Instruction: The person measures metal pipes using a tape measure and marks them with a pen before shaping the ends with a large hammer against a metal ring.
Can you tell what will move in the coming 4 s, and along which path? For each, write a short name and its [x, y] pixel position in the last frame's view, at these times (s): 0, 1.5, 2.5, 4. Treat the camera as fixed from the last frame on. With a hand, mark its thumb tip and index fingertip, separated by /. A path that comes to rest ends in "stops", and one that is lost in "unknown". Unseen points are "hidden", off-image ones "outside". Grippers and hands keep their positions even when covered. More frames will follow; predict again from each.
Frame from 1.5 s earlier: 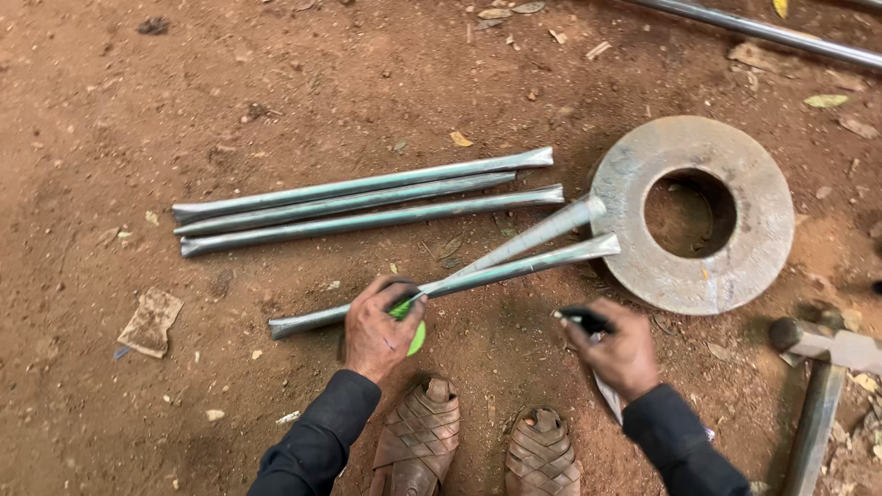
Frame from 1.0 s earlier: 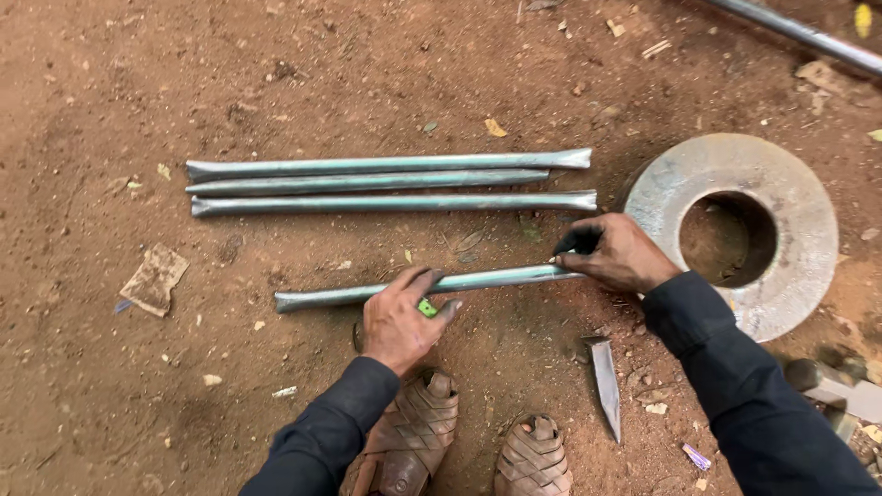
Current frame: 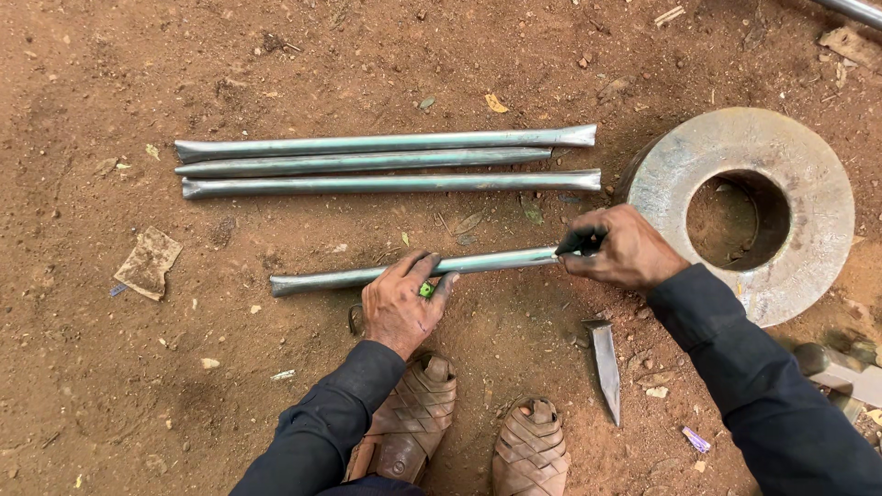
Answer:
metal pipe with flattened ends: [444, 267] [469, 277] [482, 261] [467, 257]
green tape measure: [425, 289] [441, 334] [468, 298] [461, 274]
black marker pen: [577, 242] [562, 380] [693, 249] [580, 309]
left hand: [454, 279]/[434, 259] [486, 318]/[477, 257] [490, 263]/[476, 256] [480, 265]/[475, 252]
right hand: [567, 263]/[569, 255] [552, 389]/[539, 371] [672, 246]/[676, 246] [570, 308]/[567, 298]

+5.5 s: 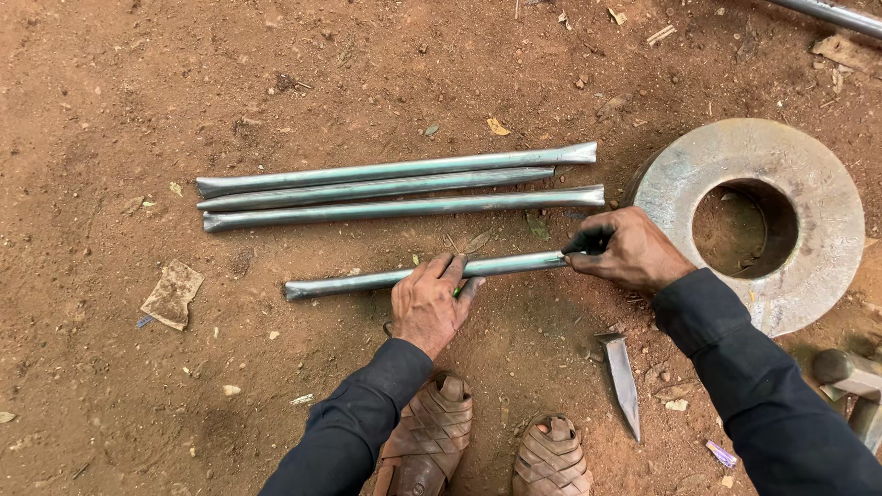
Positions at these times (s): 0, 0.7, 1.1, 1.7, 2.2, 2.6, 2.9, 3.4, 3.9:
metal pipe with flattened ends: [458, 271] [452, 265] [451, 250] [455, 277] [448, 302] [446, 298] [446, 294] [448, 295] [500, 281]
green tape measure: [458, 291] [441, 301] [434, 276] [445, 305] hidden hidden hidden hidden hidden
black marker pen: [584, 244] [580, 236] [583, 233] [599, 240] [583, 257] [582, 258] [584, 265] [588, 270] [639, 360]
left hand: [476, 282]/[459, 258] [481, 269]/[452, 272] [478, 255]/[459, 251] [481, 285]/[450, 276] [470, 304]/[458, 280] [473, 300]/[461, 281] [474, 299]/[461, 276] [475, 298]/[466, 271] [458, 289]/[453, 249]
right hand: [573, 263]/[573, 253] [569, 252]/[570, 244] [570, 250]/[569, 239] [590, 250]/[588, 243] [572, 273]/[574, 267] [572, 277]/[572, 270] [574, 284]/[574, 275] [577, 290]/[575, 283] [625, 375]/[625, 358]

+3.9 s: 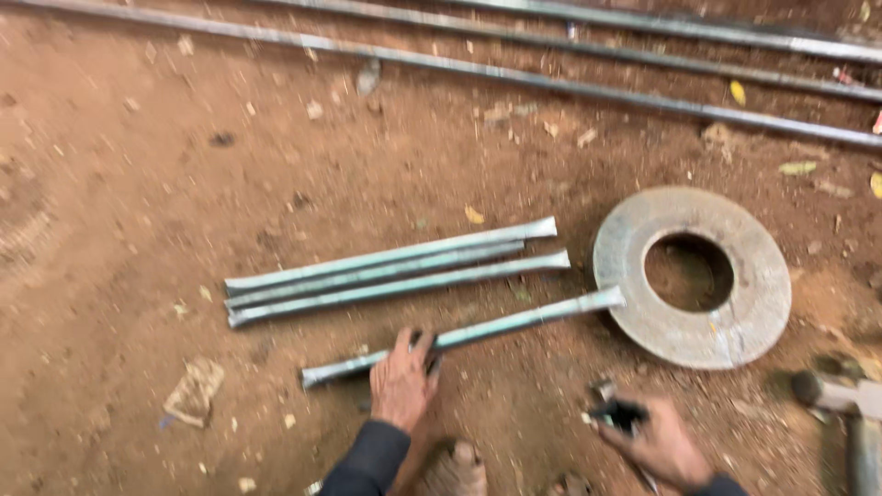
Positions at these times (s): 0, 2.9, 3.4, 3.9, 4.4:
metal pipe with flattened ends: [464, 335] [411, 227] stops
metal pipe with flattened ends: [400, 287] [400, 287] [501, 350] [485, 357] [467, 367]
green tape measure: hidden hidden [479, 386] [489, 385] [527, 480]
black marker pen: [611, 415] hidden [602, 467] [602, 459] [553, 417]
left hand: [438, 368]/[429, 332] [525, 322]/[518, 303] [505, 352]/[498, 337] [513, 356]/[508, 334] [571, 458]/[524, 351]
right hand: [602, 431]/[599, 416] [594, 478]/[598, 470] [593, 478]/[590, 466] [597, 469]/[586, 465] [545, 432]/[533, 423]

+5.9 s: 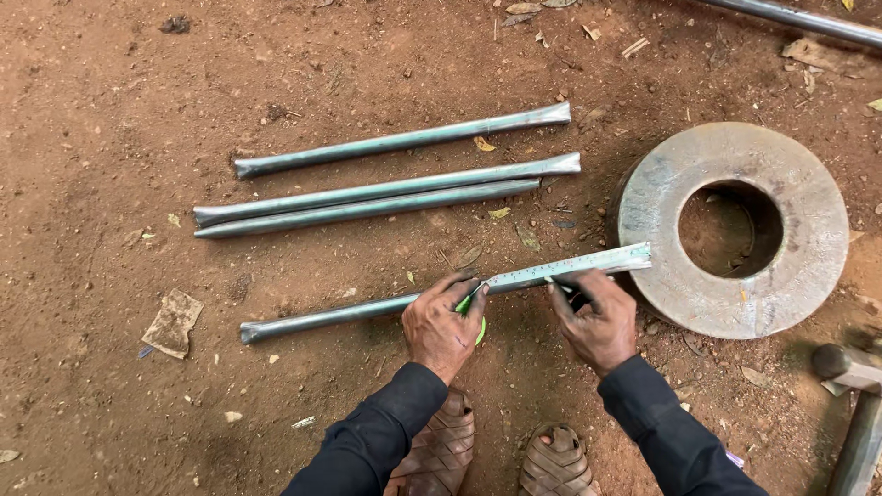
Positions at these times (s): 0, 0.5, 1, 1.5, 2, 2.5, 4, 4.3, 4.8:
metal pipe with flattened ends: [446, 293] [446, 294] [448, 293] [440, 303] [428, 292] [427, 291] [443, 286] [444, 296] [471, 309]
green tape measure: [471, 320] [474, 321] [476, 317] [469, 326] [452, 304] [449, 304] [445, 318] [444, 324] [499, 394]
black marker pen: [566, 289] [572, 288] [577, 323] [591, 261] [560, 244] [565, 251] [562, 391] [557, 387] [580, 360]
left hand: [482, 292]/[474, 284] [482, 292]/[473, 285] [485, 292]/[476, 283] [495, 296]/[471, 267] [474, 295]/[450, 278] [470, 294]/[450, 274] [478, 284]/[467, 269] [480, 292]/[468, 279] [551, 405]/[550, 274]
right hand: [554, 288]/[556, 280] [559, 289]/[562, 281] [566, 322]/[566, 313] [579, 278]/[571, 267] [554, 257]/[553, 255] [559, 272]/[557, 264] [556, 399]/[556, 386] [552, 399]/[552, 385] [552, 376]/[542, 353]

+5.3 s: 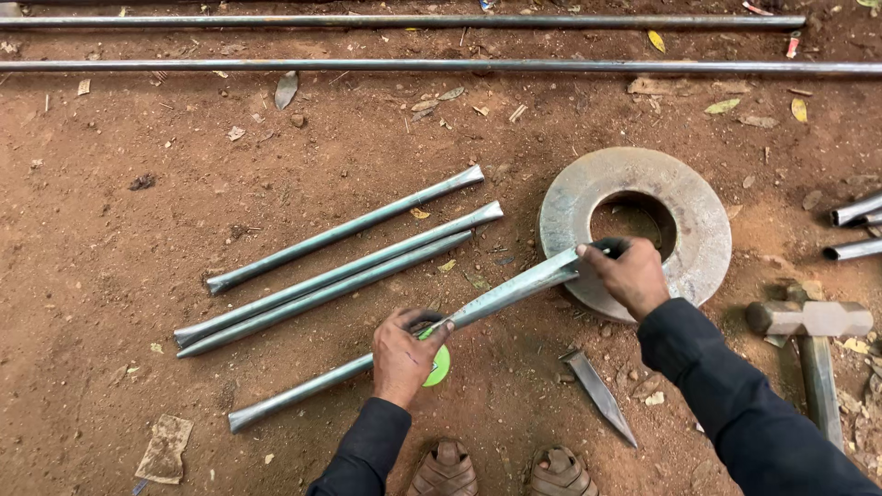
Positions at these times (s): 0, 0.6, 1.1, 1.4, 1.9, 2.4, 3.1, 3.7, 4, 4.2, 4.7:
metal pipe with flattened ends: [409, 340] [403, 343] [403, 341] [403, 341] [399, 341] [396, 346] [397, 339] [394, 337] [392, 334] stops
green tape measure: [434, 361] [439, 361] [439, 360] [439, 359] [435, 357] [423, 349] [425, 342] [417, 352] [413, 357] [407, 349] [399, 332]
black marker pen: [604, 249] [517, 307] [509, 310] [508, 311] [526, 334] [507, 277] [499, 276] [504, 277] [501, 272] [497, 270] [501, 277]
left hand: [449, 328]/[440, 324] [435, 325]/[428, 322] [435, 328]/[429, 324] [435, 327]/[429, 323] [436, 327]/[432, 322] [449, 339]/[419, 313] [440, 332]/[420, 318] [438, 325]/[421, 329] [440, 320]/[419, 325] [437, 317]/[419, 318] [438, 314]/[415, 315]
right hand: [581, 256]/[583, 261] [512, 312]/[509, 293] [498, 315]/[498, 307] [502, 316]/[504, 312] [519, 340]/[512, 331] [499, 292]/[497, 289] [497, 292]/[495, 288] [500, 294]/[497, 290] [495, 286]/[492, 284] [495, 286]/[492, 282] [499, 292]/[495, 282]

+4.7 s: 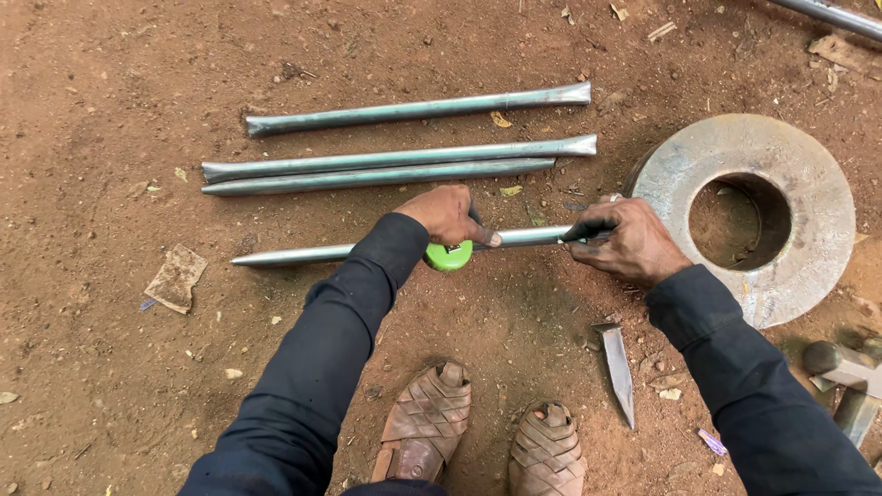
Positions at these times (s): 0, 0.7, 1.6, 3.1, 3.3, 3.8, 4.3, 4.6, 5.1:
metal pipe with flattened ends: [434, 244] [434, 265] [438, 253] [428, 108] stops
metal pipe with flattened ends: [379, 176] [379, 176] [379, 176] [401, 158] [412, 169] [419, 177] [548, 218] [501, 255] [519, 259]
green tape measure: [448, 252] hidden hidden hidden hidden hidden hidden hidden [527, 310]
black marker pen: [583, 233] [581, 237] [585, 222] [630, 329] [641, 337] [645, 349] [686, 355] [656, 355] [642, 344]
left hand: [498, 249]/[469, 239] [482, 271]/[481, 243] [491, 270]/[486, 236] [453, 158]/[441, 135] [456, 171]/[444, 147] [449, 182]/[435, 158] [526, 221]/[524, 216] [524, 254]/[523, 236] [577, 301]/[574, 241]
right hand: [574, 248]/[573, 236] [569, 252]/[568, 247] [574, 234]/[577, 228] [619, 335]/[624, 324] [624, 342]/[627, 333] [630, 352]/[630, 344] [671, 359]/[677, 348] [638, 360]/[636, 351] [629, 346]/[614, 332]

